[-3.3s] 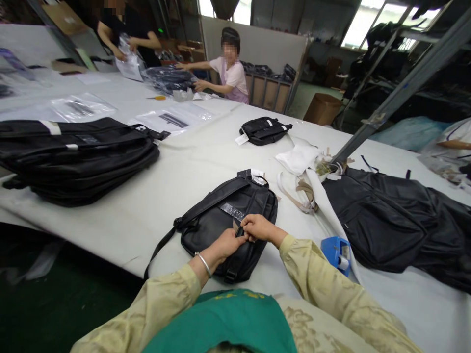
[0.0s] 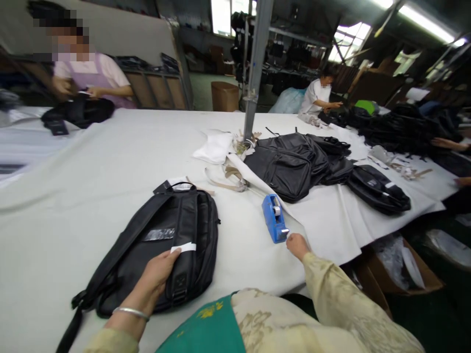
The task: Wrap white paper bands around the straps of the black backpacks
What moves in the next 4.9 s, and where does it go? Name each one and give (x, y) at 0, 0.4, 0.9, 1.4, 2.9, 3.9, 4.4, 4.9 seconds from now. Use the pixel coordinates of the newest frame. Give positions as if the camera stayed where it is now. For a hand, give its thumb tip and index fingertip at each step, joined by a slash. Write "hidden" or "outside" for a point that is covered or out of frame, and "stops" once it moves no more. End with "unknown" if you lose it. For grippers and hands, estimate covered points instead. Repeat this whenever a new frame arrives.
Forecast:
black backpack: hidden (158, 251) (159, 251) (157, 249) (159, 248) (165, 256) (165, 240) (140, 244)
white paper band: hidden (183, 251) (183, 251) (181, 246) (189, 244) (206, 211) stops
right hand: (286, 244)/(286, 245) (202, 246)/(204, 249) (189, 251)/(199, 251) (188, 248)/(194, 249) (193, 233)/(202, 243) (210, 271)/(211, 279) (242, 243)/(243, 244) (102, 304)/(112, 281)

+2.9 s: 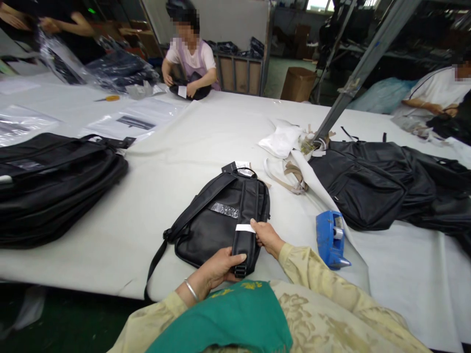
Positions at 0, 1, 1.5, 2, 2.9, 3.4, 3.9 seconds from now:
black backpack: (224, 222) (223, 228) (229, 218) (218, 218) (216, 220) (211, 220) (211, 219)
white paper band: (245, 228) (266, 204) stops
left hand: (246, 253)/(247, 252) (169, 231)/(171, 227) (192, 244)/(191, 241) (192, 202)/(197, 205) (198, 206)/(197, 212) (192, 192)/(196, 197) (186, 175)/(191, 178)
right hand: (251, 220)/(255, 232) (255, 260)/(254, 267) (291, 250)/(291, 250) (189, 254)/(194, 236) (195, 225)/(199, 230) (189, 216)/(190, 218) (179, 231)/(191, 228)

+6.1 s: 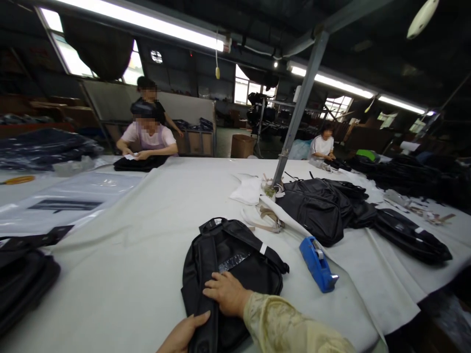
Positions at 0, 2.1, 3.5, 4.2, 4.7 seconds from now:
black backpack: (231, 278) (228, 292) (225, 290) stops
white paper band: hidden (234, 296) (204, 315) (190, 317) (187, 320)
left hand: (213, 311)/(213, 310) (203, 311)/(200, 310) (198, 328)/(195, 324) (192, 315)/(190, 332) unknown
right hand: (216, 304)/(205, 293) (238, 319)/(246, 334) (207, 311)/(208, 309) (180, 308)/(171, 304) (186, 321)/(187, 323)

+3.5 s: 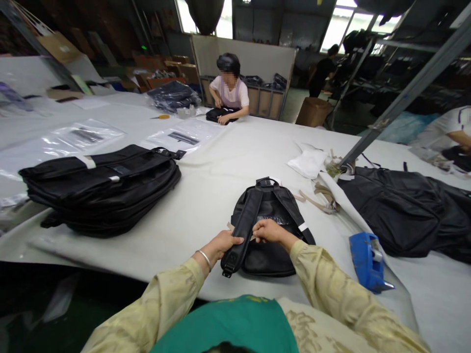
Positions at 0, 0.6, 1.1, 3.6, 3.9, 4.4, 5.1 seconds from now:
white paper band: (251, 236) (242, 232) (240, 233) (250, 230) stops
right hand: (253, 235)/(254, 235) (237, 224)/(232, 219) (239, 233)/(240, 234) (322, 256)/(321, 261) (251, 234)/(253, 238) (248, 237)/(253, 238) (256, 238)/(255, 238)

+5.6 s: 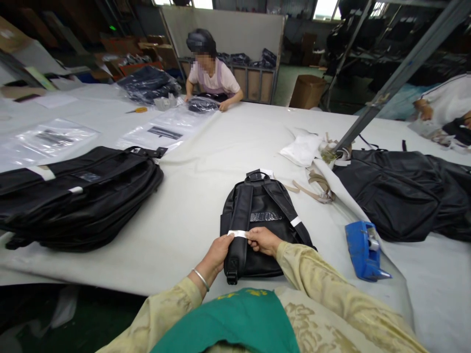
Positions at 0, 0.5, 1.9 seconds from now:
left hand: (236, 235)/(238, 239) (237, 235)/(239, 239) (244, 261)/(244, 274)

